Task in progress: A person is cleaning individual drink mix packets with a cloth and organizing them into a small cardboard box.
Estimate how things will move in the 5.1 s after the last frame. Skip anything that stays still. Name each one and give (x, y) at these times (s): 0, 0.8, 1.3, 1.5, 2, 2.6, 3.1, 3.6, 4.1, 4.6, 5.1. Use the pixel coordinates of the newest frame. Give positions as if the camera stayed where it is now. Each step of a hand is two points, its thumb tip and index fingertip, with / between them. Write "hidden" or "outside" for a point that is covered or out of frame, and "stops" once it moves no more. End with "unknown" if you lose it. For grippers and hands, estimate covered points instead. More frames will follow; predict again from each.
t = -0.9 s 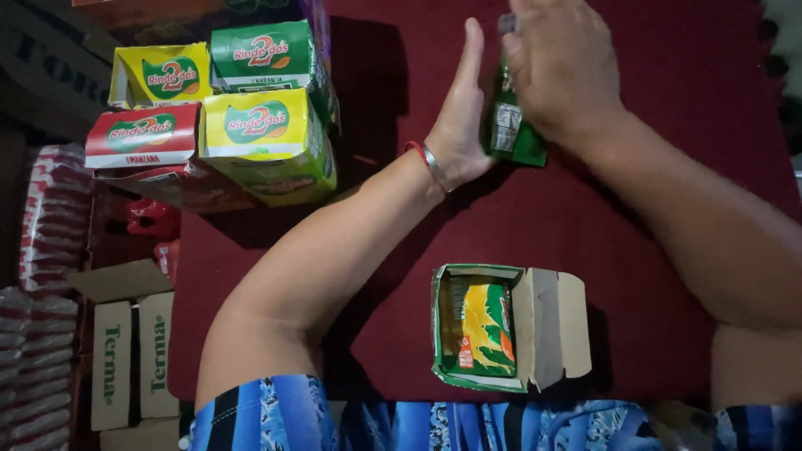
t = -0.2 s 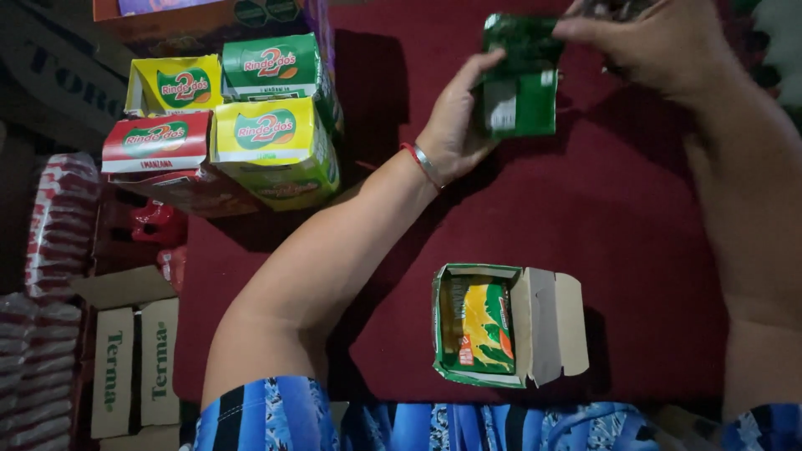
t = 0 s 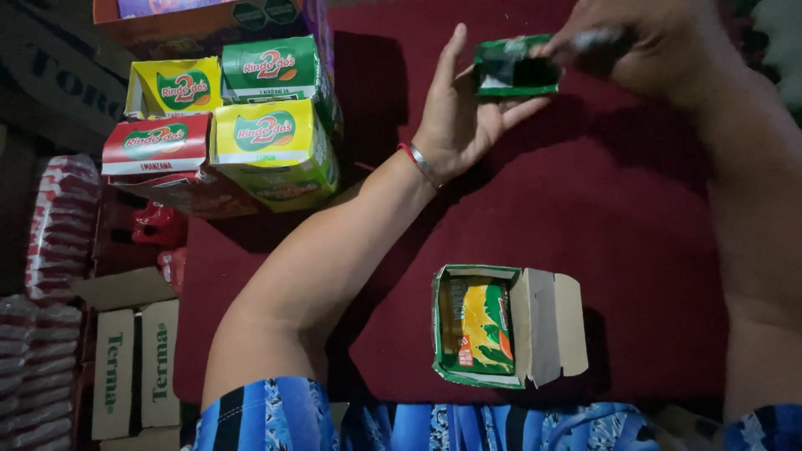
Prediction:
green drink mix packets: (516, 68) (508, 62) (521, 61) (515, 83) (522, 228) (480, 337) (512, 205) (536, 128) (532, 124) hidden hidden
white checkered cloth: (599, 44) (544, 94) (595, 25) (597, 41) hidden (439, 289) (621, 124) (662, 178) stops
small green Rinde 2 cardboard box: (486, 326) (486, 326) (486, 326) (486, 326) (486, 326) (486, 323) (515, 203) (537, 127) (536, 120) (520, 111) (519, 109)
left hand: (463, 30)/(527, 42) (480, 35)/(508, 47) (497, 38)/(523, 30) (499, 80)/(505, 75) (428, 232)/(487, 187) (442, 371)/(489, 254) (489, 267)/(510, 145) (520, 187)/(532, 66) (535, 195)/(495, 55) (524, 179)/(498, 76) (527, 171)/(493, 74)
right hand: (556, 57)/(555, 54) (544, 65)/(526, 71) (541, 58)/(571, 56) (549, 71)/(557, 67) (558, 200)/(554, 183) (514, 271)/(498, 278) (597, 157)/(628, 135) (636, 168)/(624, 145) (652, 82)/(630, 35) (504, 145)/(500, 88) (510, 131)/(495, 80)

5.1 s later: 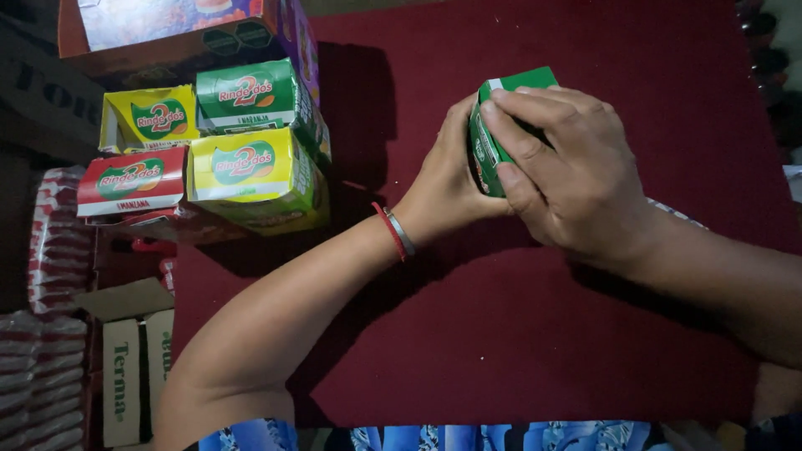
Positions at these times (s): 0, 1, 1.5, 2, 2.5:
small green Rinde 2 cardboard box: (516, 133) (513, 126) (374, 177) (238, 278) (242, 273)
left hand: (527, 193)/(488, 93) (533, 199)/(451, 88) (724, 155)/outside unknown
right hand: (506, 164)/(489, 110) (497, 177)/(553, 57) (398, 231)/(390, 77) (262, 303)/(225, 251) (515, 133)/(515, 52)

